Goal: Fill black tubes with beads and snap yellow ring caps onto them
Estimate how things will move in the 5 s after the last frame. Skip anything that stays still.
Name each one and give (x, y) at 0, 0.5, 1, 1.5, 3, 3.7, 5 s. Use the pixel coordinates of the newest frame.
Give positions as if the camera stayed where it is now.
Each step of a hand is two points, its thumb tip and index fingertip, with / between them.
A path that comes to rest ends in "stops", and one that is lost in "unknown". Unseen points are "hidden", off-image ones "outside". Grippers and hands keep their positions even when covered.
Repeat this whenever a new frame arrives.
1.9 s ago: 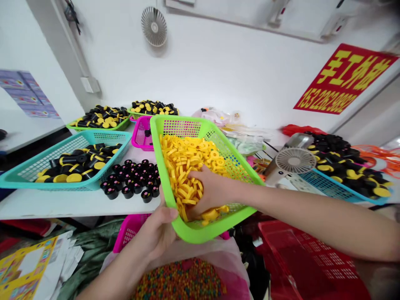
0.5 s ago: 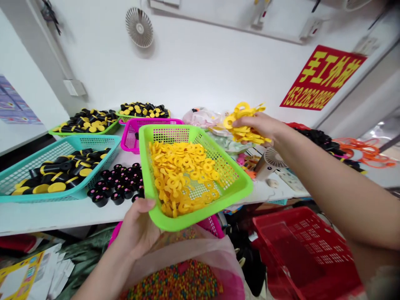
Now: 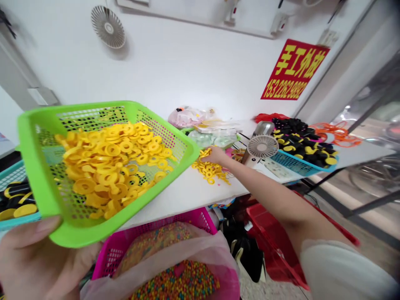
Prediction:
green basket of yellow caps: (149, 168) (116, 158) (194, 114) hidden (215, 120) stops
handful of yellow ring caps: (207, 162) (204, 166) (200, 167) (206, 166) stops
black tube: hidden hidden hidden hidden (120, 208) (149, 204) (149, 218)
yellow ring cap: hidden hidden hidden hidden (209, 181) (152, 195) (147, 211)
right hand: (202, 159)/(204, 154) (199, 163)/(203, 152) (200, 160)/(202, 153) (225, 198)/(218, 194) (201, 181)/(205, 180) (163, 196)/(151, 195) (154, 221)/(147, 206)

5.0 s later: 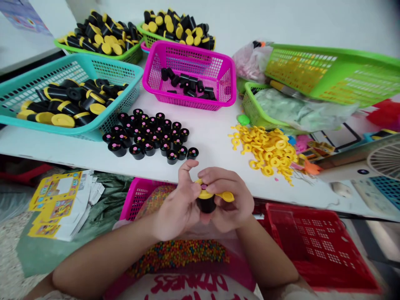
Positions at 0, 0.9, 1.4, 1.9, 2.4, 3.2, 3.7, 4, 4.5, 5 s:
black tube: (206, 203) (211, 167) (222, 163) stops
yellow ring cap: (206, 193) (215, 172) (227, 159) stops
black tube: (193, 154) (193, 154) (198, 152) (210, 176) (207, 184) (205, 209) (212, 204) (215, 174) stops
yellow ring cap: hidden hidden (260, 163) (278, 156) (218, 182) (209, 194) (217, 202) (213, 180) (221, 167) (221, 167)
black tube: hidden hidden hidden hidden hidden hidden hidden hidden (174, 158) (198, 177)
left hand: (196, 186)/(200, 163) (201, 178)/(209, 160) (199, 156)/(197, 149) (220, 180)/(214, 170) (213, 196)/(208, 164) (203, 182)/(205, 166) (211, 205)/(217, 206) (181, 165)/(171, 154) (179, 160)/(173, 155) (200, 183)/(198, 169)
right hand: (211, 210)/(211, 189) (209, 174)/(205, 162) (248, 160)/(247, 158) (263, 156)/(266, 155) (220, 194)/(225, 196) (210, 206)/(210, 192) (215, 206)/(200, 185) (209, 183)/(209, 169) (236, 165)/(234, 168) (264, 159)/(257, 154)

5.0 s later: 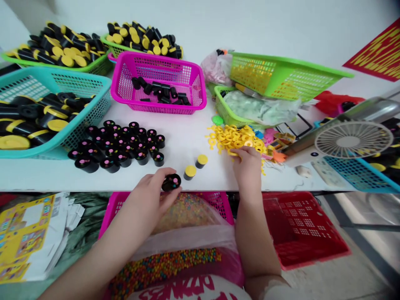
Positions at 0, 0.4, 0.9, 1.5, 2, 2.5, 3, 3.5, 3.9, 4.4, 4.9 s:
black tube: (171, 182) (183, 191) (163, 193) (172, 223) (172, 210) (184, 190) (176, 184) (180, 172) stops
yellow ring cap: (235, 153) (188, 177) (153, 192) (157, 212) (171, 213) (188, 201) (177, 180) (180, 167) stops
black tube: hidden hidden hidden hidden hidden (158, 158) (158, 158) (164, 178) (170, 183) (181, 200) (171, 209)
yellow ring cap: hidden hidden hidden hidden hidden hidden hidden hidden (238, 164) (201, 192) (178, 197)
left hand: (176, 187)/(174, 174) (191, 199)/(185, 180) (174, 200)/(170, 184) (173, 190)/(180, 181) (183, 219)/(190, 203) (180, 193)/(177, 173) (157, 163)/(162, 153) (168, 179)/(163, 173) (182, 190)/(176, 181) (198, 216)/(185, 194) (166, 195)/(177, 178)
right hand: (237, 154)/(231, 151) (197, 179)/(195, 175) (190, 201)/(173, 194) (185, 217)/(174, 203) (180, 215)/(167, 195) (189, 198)/(185, 178) (173, 184)/(175, 184) (195, 169)/(192, 171) (235, 163)/(236, 163) (210, 188)/(207, 195) (187, 210)/(187, 228)

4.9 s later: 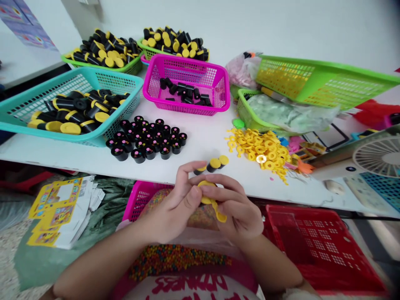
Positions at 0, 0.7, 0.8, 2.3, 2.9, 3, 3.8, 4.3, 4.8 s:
black tube: (204, 200) (202, 205) (204, 207) (195, 167) stops
yellow ring cap: (207, 191) (201, 190) (201, 193) (196, 162) stops
black tube: hidden hidden hidden (152, 150) (200, 184) (201, 187) (210, 216) (208, 205) (207, 189)
yellow ring cap: hidden hidden hidden (267, 158) (210, 182) (210, 186) (208, 201) (212, 206) (210, 187)
left hand: (199, 187)/(206, 174) (204, 174)/(201, 173) (203, 175)/(201, 175) (166, 154)/(162, 147) (199, 192)/(204, 183) (204, 196)/(211, 187) (202, 190)/(201, 184) (208, 212)/(217, 212) unknown
right hand: (213, 204)/(215, 220) (208, 204)/(206, 187) (206, 207)/(207, 187) (262, 154)/(259, 147) (214, 179)/(204, 171) (211, 181)/(203, 171) (214, 210)/(209, 198) (212, 213)/(199, 185) (213, 181)/(205, 171)

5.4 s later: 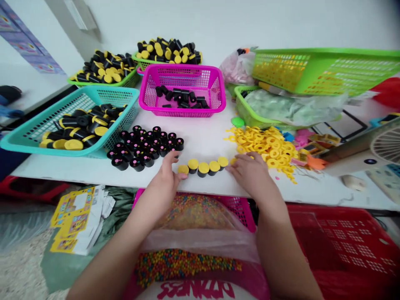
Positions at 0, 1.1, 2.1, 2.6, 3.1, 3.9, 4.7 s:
black tube: hidden (175, 184) hidden hidden (195, 212) (200, 217) (184, 195)
yellow ring cap: hidden (188, 182) hidden hidden (197, 199) (202, 204) (186, 191)
left hand: (180, 171)/(178, 152) (185, 192)/(180, 179) unknown
right hand: (229, 166)/(231, 168) (213, 202)/(194, 191) unknown

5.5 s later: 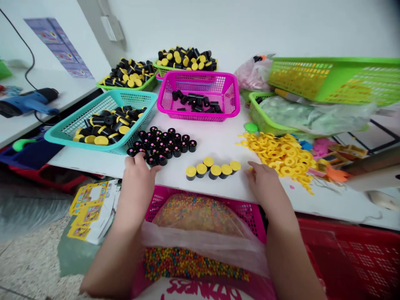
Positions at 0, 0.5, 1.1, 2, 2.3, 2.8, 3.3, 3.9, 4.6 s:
black tube: (151, 162) (155, 176) (198, 198) (216, 220) (222, 227) (216, 208) (185, 181) (195, 178) (195, 178)
yellow ring cap: (252, 169) (259, 173) (207, 196) (214, 205) (224, 216) (219, 209) (185, 176) (196, 174) (196, 174)
black tube: hidden hidden hidden hidden hidden hidden hidden (161, 160) (200, 199)
yellow ring cap: hidden hidden hidden hidden hidden hidden hidden (262, 166) (213, 198)
left hand: (159, 164)/(146, 154) (161, 178)/(153, 169) (208, 208)/(208, 184) (213, 186)/(215, 185) (215, 212)/(219, 197) (213, 214)/(226, 204) (190, 182)/(183, 159) (168, 162)/(160, 154) (213, 214)/(208, 190)
right hand: (247, 170)/(246, 165) (254, 173)/(259, 164) (218, 208)/(209, 198) (217, 219)/(214, 202) (235, 229)/(230, 219) (217, 215)/(202, 183) (278, 154)/(277, 155) (271, 161)/(258, 157) (216, 194)/(212, 184)

